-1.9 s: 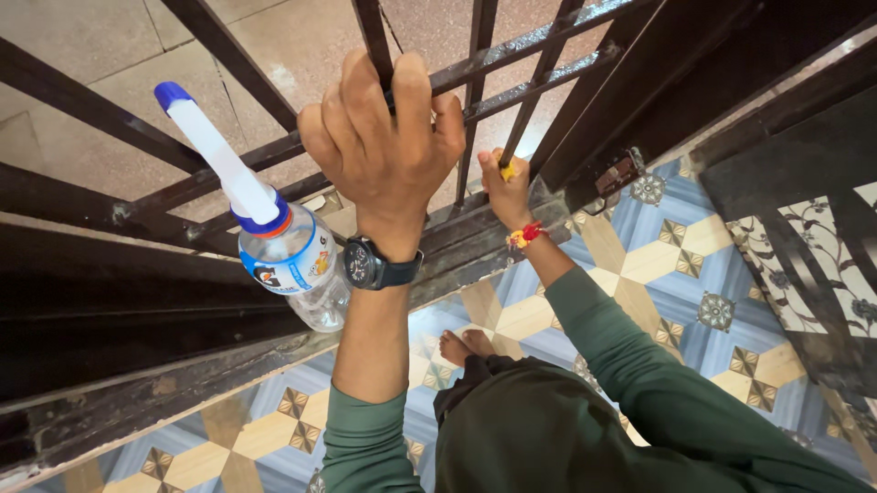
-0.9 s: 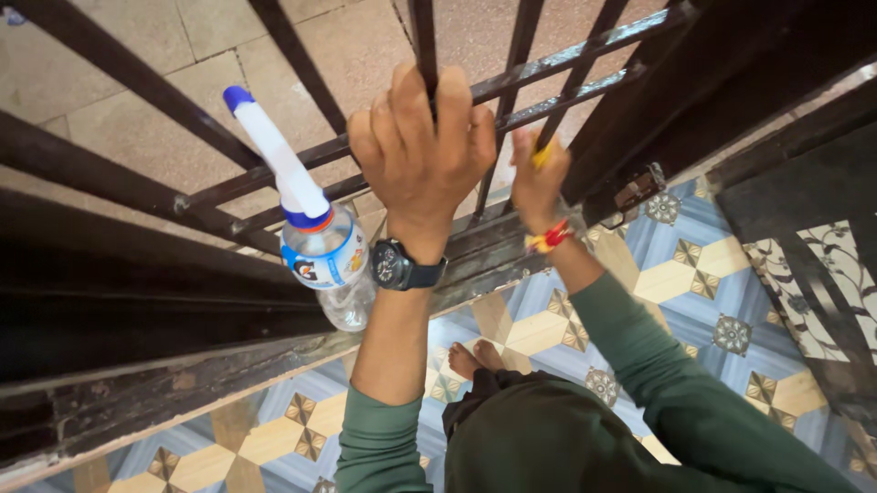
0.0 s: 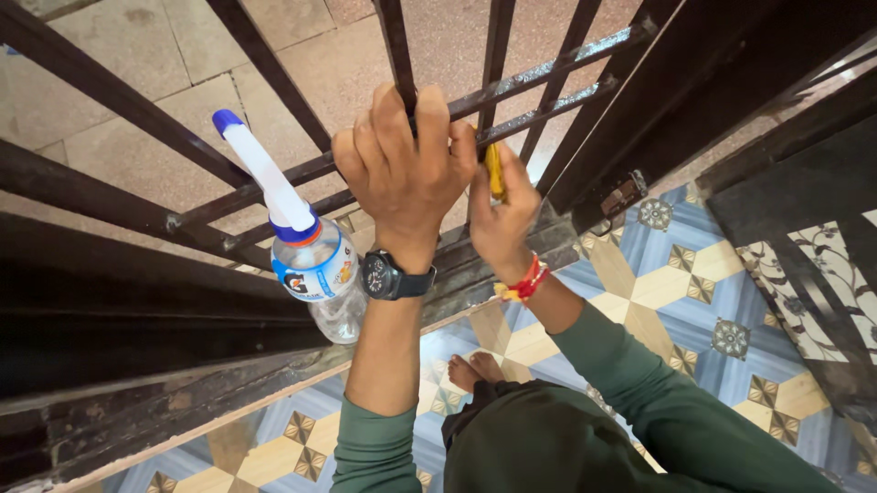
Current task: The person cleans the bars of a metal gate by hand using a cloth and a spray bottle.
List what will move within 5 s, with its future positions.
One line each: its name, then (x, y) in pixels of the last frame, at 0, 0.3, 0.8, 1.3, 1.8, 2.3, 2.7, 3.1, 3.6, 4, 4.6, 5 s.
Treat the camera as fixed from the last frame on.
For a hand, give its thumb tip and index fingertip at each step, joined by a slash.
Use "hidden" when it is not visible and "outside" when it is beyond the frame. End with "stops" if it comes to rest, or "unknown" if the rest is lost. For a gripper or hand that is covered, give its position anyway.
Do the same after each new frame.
yellow cloth: (495, 171) (486, 206) (483, 204) (491, 178) (489, 168) (497, 176) (489, 189) (497, 155) (491, 159) (469, 200) (479, 172) (467, 213)
right hand: (482, 167)/(495, 140) (481, 204)/(484, 173) (470, 209)/(488, 172) (478, 181)/(491, 161) (477, 168)/(479, 154) (476, 167)/(481, 159) (482, 182)/(491, 175) (505, 132)/(496, 112) (506, 137)/(488, 111) (452, 204)/(464, 213) (466, 173)/(458, 171) (465, 219)/(456, 207)

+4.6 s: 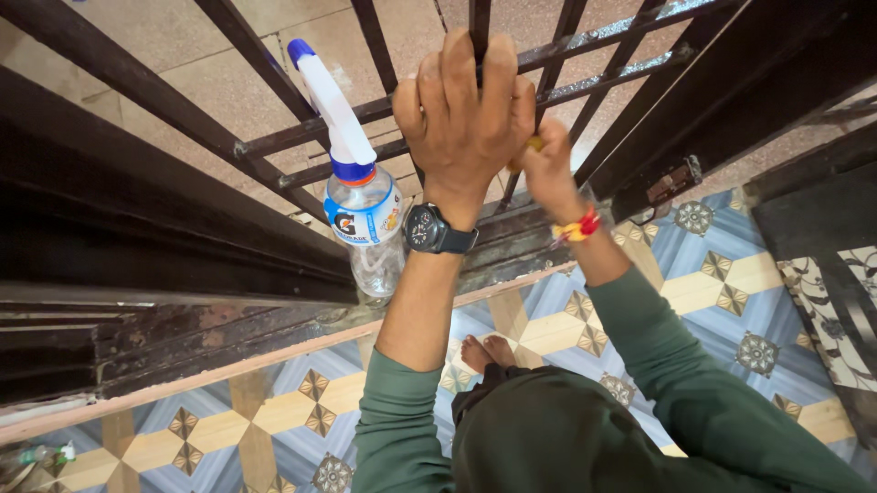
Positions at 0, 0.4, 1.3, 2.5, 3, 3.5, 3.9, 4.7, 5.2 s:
yellow cloth: (529, 148) (508, 192) (520, 174) (531, 165) (533, 140) (541, 128) (529, 141) (508, 165) (518, 171)
right hand: (516, 148)/(508, 145) (504, 198)/(497, 185) (513, 183)/(514, 156) (528, 159)/(526, 143) (501, 127)/(511, 103) (514, 147)/(508, 118) (491, 116)/(516, 92) (490, 148)/(500, 138) (490, 154)/(489, 153)

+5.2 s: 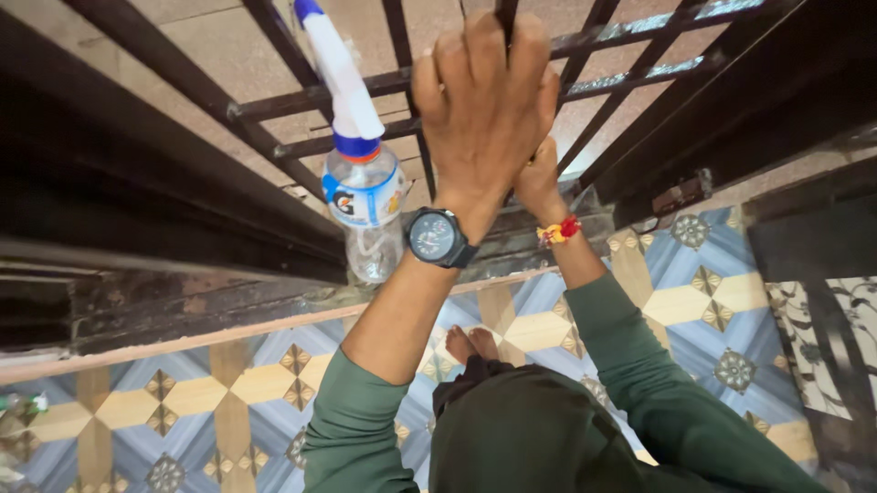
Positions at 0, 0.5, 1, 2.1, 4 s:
yellow cloth: (528, 173) (538, 181) (549, 189) (474, 125) (481, 173)
left hand: (534, 64)/(522, 30) (525, 69)/(517, 39) (532, 70)/(521, 38) (483, 138)/(469, 106) (477, 184)/(470, 162)
right hand: (501, 152)/(500, 151) (505, 153)/(512, 163) (553, 189)/(558, 180) outside outside

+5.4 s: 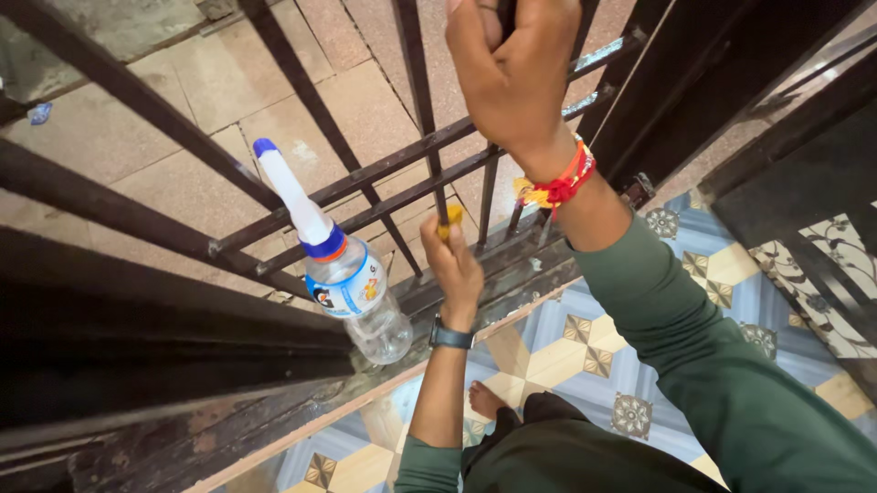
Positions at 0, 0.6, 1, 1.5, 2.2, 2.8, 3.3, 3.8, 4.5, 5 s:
yellow cloth: (449, 222) (446, 227) (442, 221) (427, 255) (402, 249) (394, 236) (429, 322) (383, 376) (401, 369) (404, 402)
clear spray bottle with white and blue nozzle: (345, 278) (345, 278) (345, 278) (345, 278) (345, 278) (345, 278) (345, 278) (315, 250) (302, 331) (367, 294)
left hand: (454, 225)/(447, 213) (453, 217)/(449, 214) (447, 231)/(431, 207) (434, 264)/(414, 239) (403, 246)/(396, 230) (395, 232)/(382, 220) (432, 316)/(424, 312) (389, 366)/(370, 376) (406, 354)/(388, 364) (420, 400)/(400, 393)
right hand: outside/(492, 39) outside/(497, 43) outside/(504, 48) outside/(517, 53) (468, 4)/(517, 56) (472, 5)/(518, 56) unknown

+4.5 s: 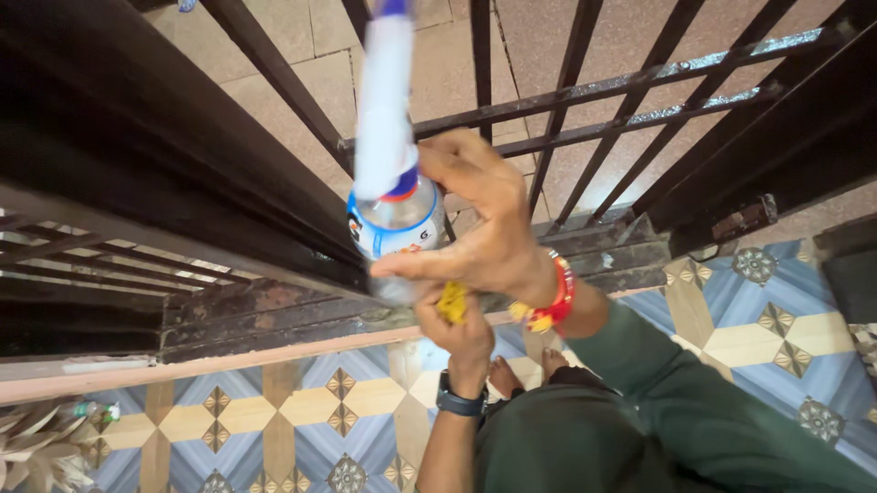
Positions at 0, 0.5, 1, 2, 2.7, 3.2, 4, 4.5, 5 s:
yellow cloth: (452, 301) (451, 324) (471, 297) (407, 194) (415, 197) (439, 221) (420, 202) (465, 200) (482, 209)
clear spray bottle with white and blue nozzle: (396, 219) (455, 212) (463, 202) (650, 118) (631, 117) (642, 103) (644, 101) (642, 102) (646, 109)
left hand: (461, 290)/(441, 293) (468, 326)/(449, 317) (517, 293)/(467, 285) (414, 174)/(402, 165) (437, 181)/(434, 185) (453, 205)/(444, 205) (432, 179)/(424, 178) (484, 188)/(458, 164) (498, 181)/(491, 191)
right hand: (388, 257)/(411, 156) (459, 266)/(460, 150) (507, 172)/(461, 140) (613, 159)/(684, 28) (590, 158)/(661, 54) (589, 139)/(680, 23) (587, 137)/(686, 8) (589, 131)/(678, 19) (589, 132)/(677, 32)

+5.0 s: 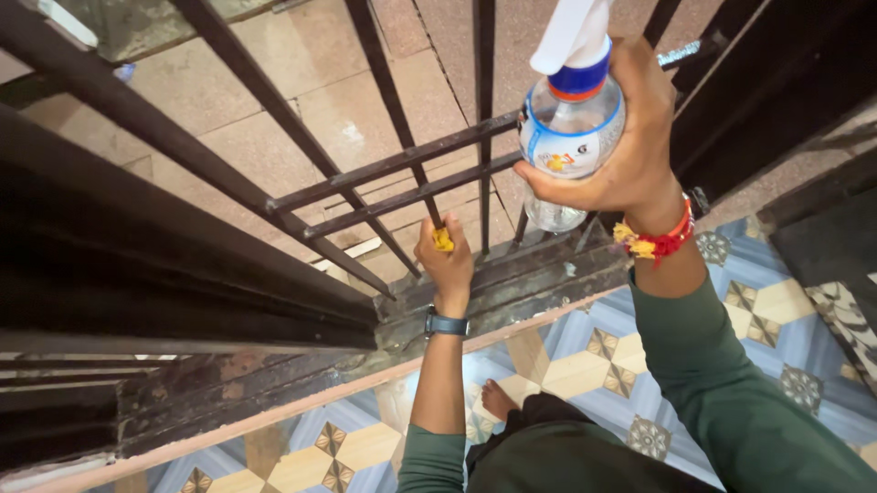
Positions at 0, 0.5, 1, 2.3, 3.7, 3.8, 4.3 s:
yellow cloth: (443, 240) (429, 207) (445, 248) (426, 142) (456, 132) (454, 128) (447, 134)
clear spray bottle with white and blue nozzle: (570, 131) (573, 126) (574, 124) (586, 146) (634, 161) (641, 163) (610, 173)
left hand: (453, 211)/(449, 221) (445, 172)/(443, 178) (452, 228)/(452, 239) (475, 117)/(431, 136) (493, 127)/(455, 116) (490, 128)/(453, 113) (485, 129)/(448, 119)
right hand: (522, 161)/(578, 65) (519, 152)/(584, 60) (520, 155)/(584, 57) (537, 186)/(590, 55) (574, 198)/(647, 130) (586, 187)/(708, 99) (599, 203)/(653, 135)

